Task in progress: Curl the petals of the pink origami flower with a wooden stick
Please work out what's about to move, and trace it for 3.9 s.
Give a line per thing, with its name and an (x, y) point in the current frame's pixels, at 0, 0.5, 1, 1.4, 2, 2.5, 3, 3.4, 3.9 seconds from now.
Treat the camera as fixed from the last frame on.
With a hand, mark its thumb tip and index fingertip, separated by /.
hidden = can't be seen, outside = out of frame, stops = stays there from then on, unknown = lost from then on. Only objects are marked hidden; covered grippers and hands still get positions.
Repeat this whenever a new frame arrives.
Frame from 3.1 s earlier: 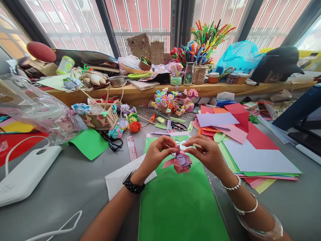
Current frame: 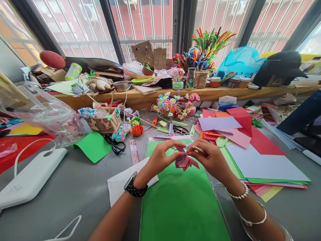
pink origami flower: (184, 161) (184, 165) (182, 163) (181, 165) (180, 168) (181, 169) (182, 164) stops
wooden stick: (198, 149) (196, 155) (194, 154) (194, 153) (191, 158) (193, 158) (191, 156) stops
left hand: (185, 153)/(188, 147) (183, 155)/(184, 153) (181, 154)/(181, 151) (181, 156)/(181, 154) (181, 161)/(179, 160) (180, 161)/(180, 161) (177, 157)/(179, 159) stops
right hand: (188, 151)/(187, 154) (183, 152)/(184, 152) (183, 153)/(185, 151) (183, 157)/(184, 156) (181, 160)/(183, 160) (182, 160)/(184, 160) (183, 156)/(182, 157) (186, 156)/(182, 156) (186, 156)/(180, 156)

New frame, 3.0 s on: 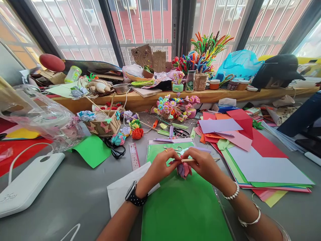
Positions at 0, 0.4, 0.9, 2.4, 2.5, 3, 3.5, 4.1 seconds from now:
wooden stick: (193, 160) (193, 160) (194, 160) (195, 162) (195, 162) (195, 167) (193, 165) (193, 163)

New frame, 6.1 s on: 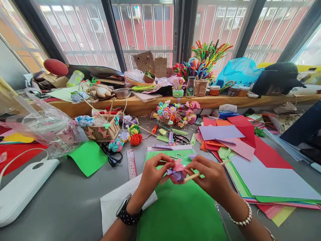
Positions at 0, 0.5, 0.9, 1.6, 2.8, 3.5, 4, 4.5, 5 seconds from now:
pink origami flower: (177, 173) (183, 164) (184, 160) (185, 163) (181, 167) (178, 164) (179, 163) stops
wooden stick: (200, 174) (200, 163) (202, 162) (201, 162) (201, 174) (192, 168) (193, 164) (193, 167) (211, 169)
left hand: (174, 163)/(173, 165) (178, 173)/(181, 171) (179, 176)/(185, 172) (179, 170)/(183, 168) (186, 179)/(178, 159) (183, 171)/(176, 154) (183, 170)/(178, 154) (185, 170)/(178, 154) (175, 166)/(177, 161)
right hand: (188, 169)/(186, 172) (188, 165)/(189, 170) (190, 163)/(190, 169) (193, 161)/(191, 170) (190, 171)/(189, 175) (186, 168)/(182, 167) (188, 164)/(183, 165) (187, 167)/(182, 165) (187, 167)/(182, 166)

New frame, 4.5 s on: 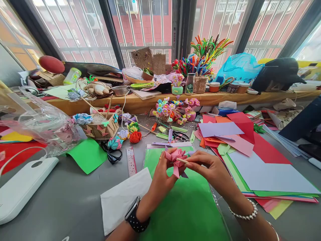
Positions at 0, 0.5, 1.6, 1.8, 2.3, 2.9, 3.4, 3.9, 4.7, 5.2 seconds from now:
wooden stick: (192, 163) (210, 165) (206, 169) (205, 168) (209, 167) (206, 165) (205, 168) (210, 171) (215, 171) (203, 175)
left hand: (184, 166)/(177, 151) (174, 163)/(176, 158) (178, 167)/(182, 167) (177, 167)/(182, 168) (179, 165)/(167, 145) (186, 173)/(175, 152) (185, 172)/(175, 153) (185, 170)/(176, 153) (186, 170)/(179, 155) (186, 172)/(174, 149)
right hand: (185, 163)/(181, 161) (186, 164)/(181, 162) (182, 164)/(182, 170) (181, 166)/(180, 169) (185, 162)/(183, 167) (184, 165)/(181, 168) (184, 166)/(181, 167) (185, 165)/(180, 165) (186, 165)/(183, 165) (188, 171)/(188, 165)

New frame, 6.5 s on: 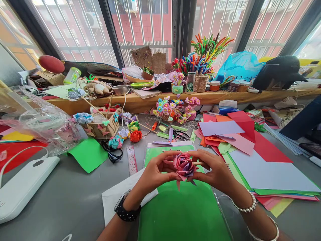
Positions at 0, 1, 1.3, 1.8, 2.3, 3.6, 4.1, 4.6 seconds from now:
pink origami flower: (183, 166) (182, 167) (184, 163) (182, 165) (182, 168) (182, 169) (181, 169) (175, 159)
wooden stick: (199, 163) (198, 165) (202, 162) (201, 164) (204, 171) (205, 176) (205, 177) (206, 160)
left hand: (183, 180)/(182, 155) (180, 177)/(178, 153) (180, 170)/(175, 149) (182, 177)/(181, 151) (181, 180)/(181, 155) (181, 181)/(182, 159) (182, 180)/(182, 160) (182, 171)/(175, 145)
right hand: (187, 177)/(184, 156) (186, 177)/(181, 156) (188, 171)/(186, 154) (189, 170)/(184, 155) (187, 172)/(185, 163) (187, 173)/(185, 167) (188, 173)/(184, 166) (193, 160)/(187, 151)

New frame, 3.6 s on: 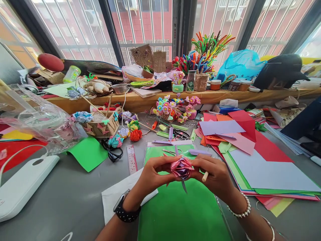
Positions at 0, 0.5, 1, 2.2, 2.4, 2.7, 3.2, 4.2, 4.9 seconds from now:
pink origami flower: (182, 168) (182, 168) (175, 158) (172, 151) (173, 150) (174, 150) (179, 146) (185, 176) (185, 179)
wooden stick: (206, 176) (206, 176) (207, 160) (203, 167) (204, 164) (203, 166) (205, 161) (197, 163) (196, 166)
left hand: (182, 180)/(182, 159) (182, 180)/(182, 160) (182, 170)/(175, 145) (172, 156)/(174, 146) (171, 152)/(175, 145) (171, 150)/(176, 151) (180, 162)/(173, 146) (183, 166)/(183, 168) (185, 169)/(182, 166)
right hand: (187, 173)/(185, 166) (188, 172)/(184, 165) (193, 160)/(187, 150) (192, 162)/(186, 161) (193, 159)/(188, 159) (192, 160)/(185, 156) (193, 155)/(192, 159) (189, 164)/(180, 158) (186, 167)/(185, 166)

